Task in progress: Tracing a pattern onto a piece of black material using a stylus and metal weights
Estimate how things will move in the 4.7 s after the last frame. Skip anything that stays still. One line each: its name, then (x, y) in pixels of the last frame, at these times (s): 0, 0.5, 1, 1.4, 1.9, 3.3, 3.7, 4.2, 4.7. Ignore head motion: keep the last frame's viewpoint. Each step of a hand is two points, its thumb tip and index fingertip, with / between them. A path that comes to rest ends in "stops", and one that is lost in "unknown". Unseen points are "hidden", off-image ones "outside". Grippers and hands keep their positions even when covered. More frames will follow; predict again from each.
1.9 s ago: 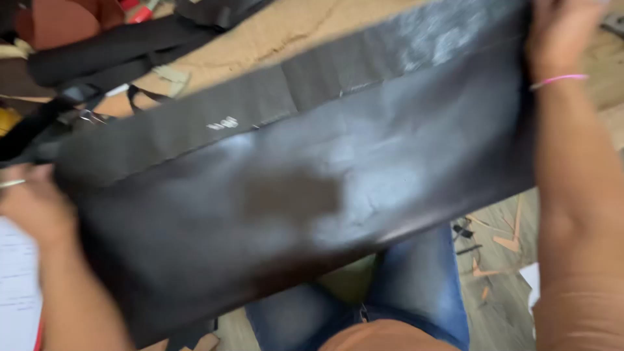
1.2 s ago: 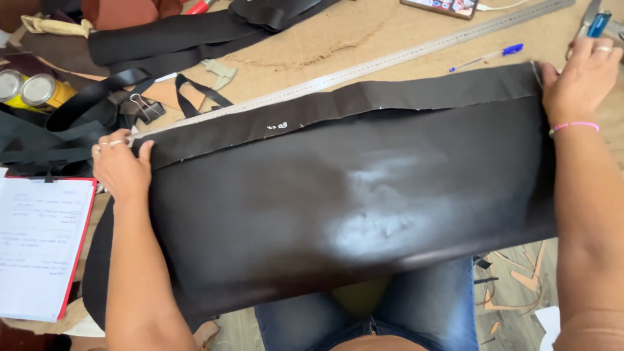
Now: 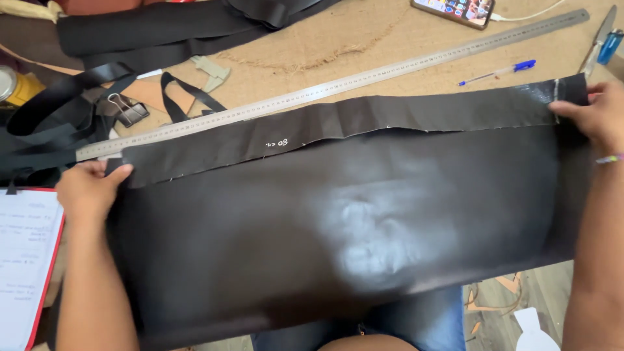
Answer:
large black leather sheet: (341, 219) (352, 236) (355, 230) stops
curved dark pattern strip marked 80 cm: (346, 117) (360, 158) (361, 157) (366, 181) (361, 180) stops
left hand: (128, 166)/(102, 173) (121, 207)/(102, 207) (270, 196)/(283, 188) (272, 231)/(281, 222) (356, 224)/(352, 185) (310, 219)/(307, 183) (285, 213)/(282, 180) (293, 213)/(294, 180) (386, 209)/(396, 169)

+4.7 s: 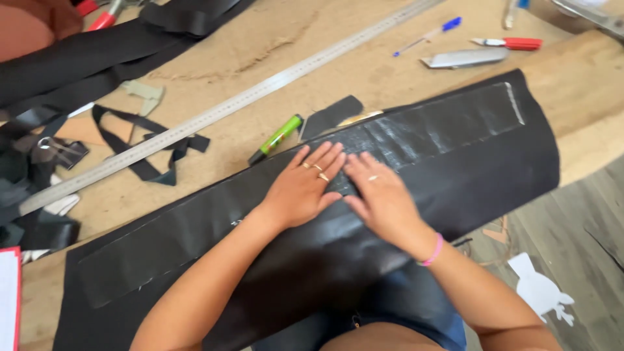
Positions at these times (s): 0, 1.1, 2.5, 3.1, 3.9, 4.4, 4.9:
large black leather sheet: (317, 222) (317, 222) (317, 222) (317, 222) (334, 230) (344, 231) (331, 236)
curved dark pattern strip marked 80 cm: (317, 175) (317, 175) (317, 175) (317, 175) (325, 181) (337, 184) (311, 185)
left hand: (342, 199)/(344, 156) (358, 193)/(360, 154) (310, 205)/(316, 195) (341, 206)/(348, 176) (87, 316)/(60, 316) outside (291, 236)/(265, 205)
right hand: (343, 200)/(347, 164) (398, 158)/(396, 138) (447, 106)/(466, 72) (452, 106)/(469, 73) unknown

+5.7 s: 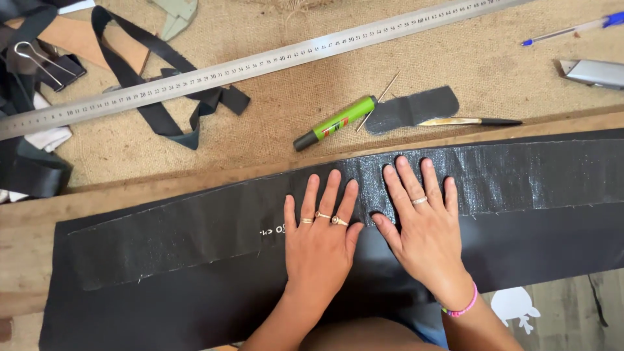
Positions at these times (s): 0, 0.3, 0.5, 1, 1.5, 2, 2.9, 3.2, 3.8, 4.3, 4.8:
thin metal stylus: (377, 101) (377, 101) (377, 101) (377, 101) (377, 101) (377, 101) hidden hidden (401, 130) (408, 128) (422, 112)
left hand: (360, 226)/(355, 184) (361, 227)/(354, 184) (361, 226)/(354, 184) (363, 229)/(355, 187) (363, 226)/(355, 185) (361, 227)/(359, 189) (367, 215)/(363, 177) (366, 211)/(361, 175) (306, 222)/(292, 185) (204, 228)/(162, 201) (180, 231)/(151, 202)
right hand: (374, 216)/(387, 170) (374, 215)/(387, 168) (375, 214)/(389, 166) (381, 215)/(394, 168) (383, 215)/(398, 167) (384, 216)/(398, 168) (413, 82)/(401, 75) (452, 63)/(442, 82) (392, 136)/(395, 135) (400, 125)/(406, 129) (420, 105)/(415, 112)

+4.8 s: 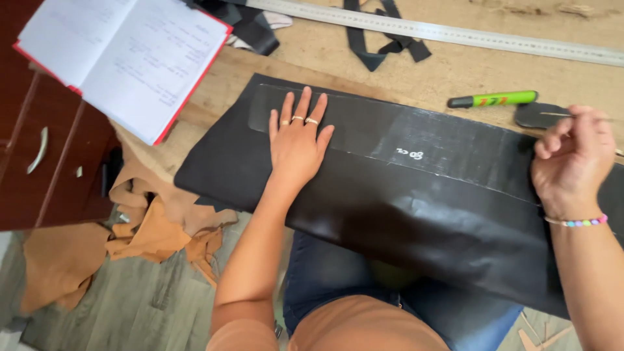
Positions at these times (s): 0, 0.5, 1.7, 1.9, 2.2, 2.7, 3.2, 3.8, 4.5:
thin metal stylus: (583, 117) (580, 123) (566, 123) (562, 122) (608, 128) outside outside outside outside
left hand: (331, 126)/(323, 96) (303, 121)/(310, 99) (518, 189)/(529, 182) (515, 186)/(535, 183) (515, 186)/(534, 180) (498, 184)/(523, 182) (497, 182)/(525, 181) (512, 183)/(539, 183) (499, 184)/(530, 187)
right hand: (584, 111)/(575, 116) (569, 112)/(564, 108) (574, 115)/(535, 114) (563, 113)/(532, 109) (620, 119)/(589, 114) outside outside outside outside

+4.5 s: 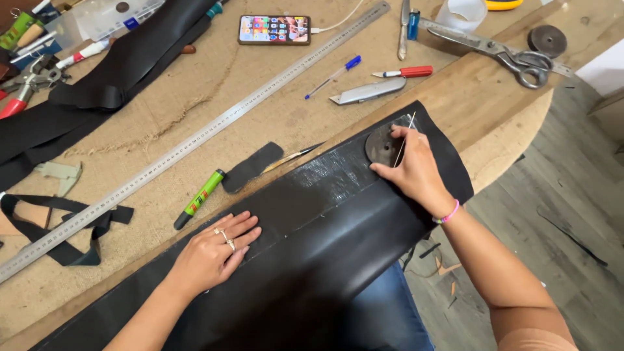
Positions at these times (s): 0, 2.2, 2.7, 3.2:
thin metal stylus: (405, 139) hidden (531, 75) (416, 132)
round metal disc weight: (386, 146) (406, 131) (392, 143) (395, 141)
round metal disc weight: (548, 40) (548, 40) (492, 91) (501, 102)
left hand: (245, 247)/(261, 231) outside unknown
right hand: (372, 168)/(394, 135) (381, 161)/(406, 122) (476, 98)/(513, 79) (385, 164)/(405, 128)

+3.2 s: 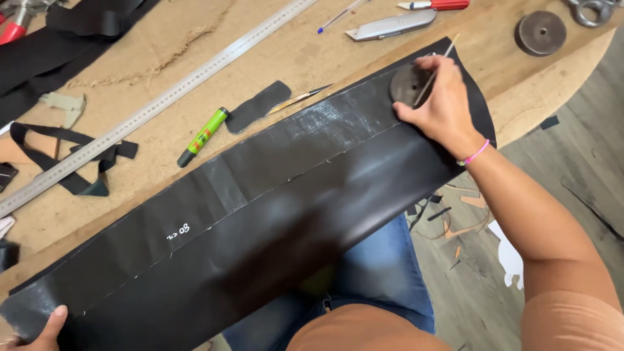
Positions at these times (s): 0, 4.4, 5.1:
curved dark pattern strip marked 80 cm: (232, 182) (252, 201) (238, 180)
left hand: (64, 300)/(36, 334) (67, 305)/(50, 301) (47, 280)/(32, 280)

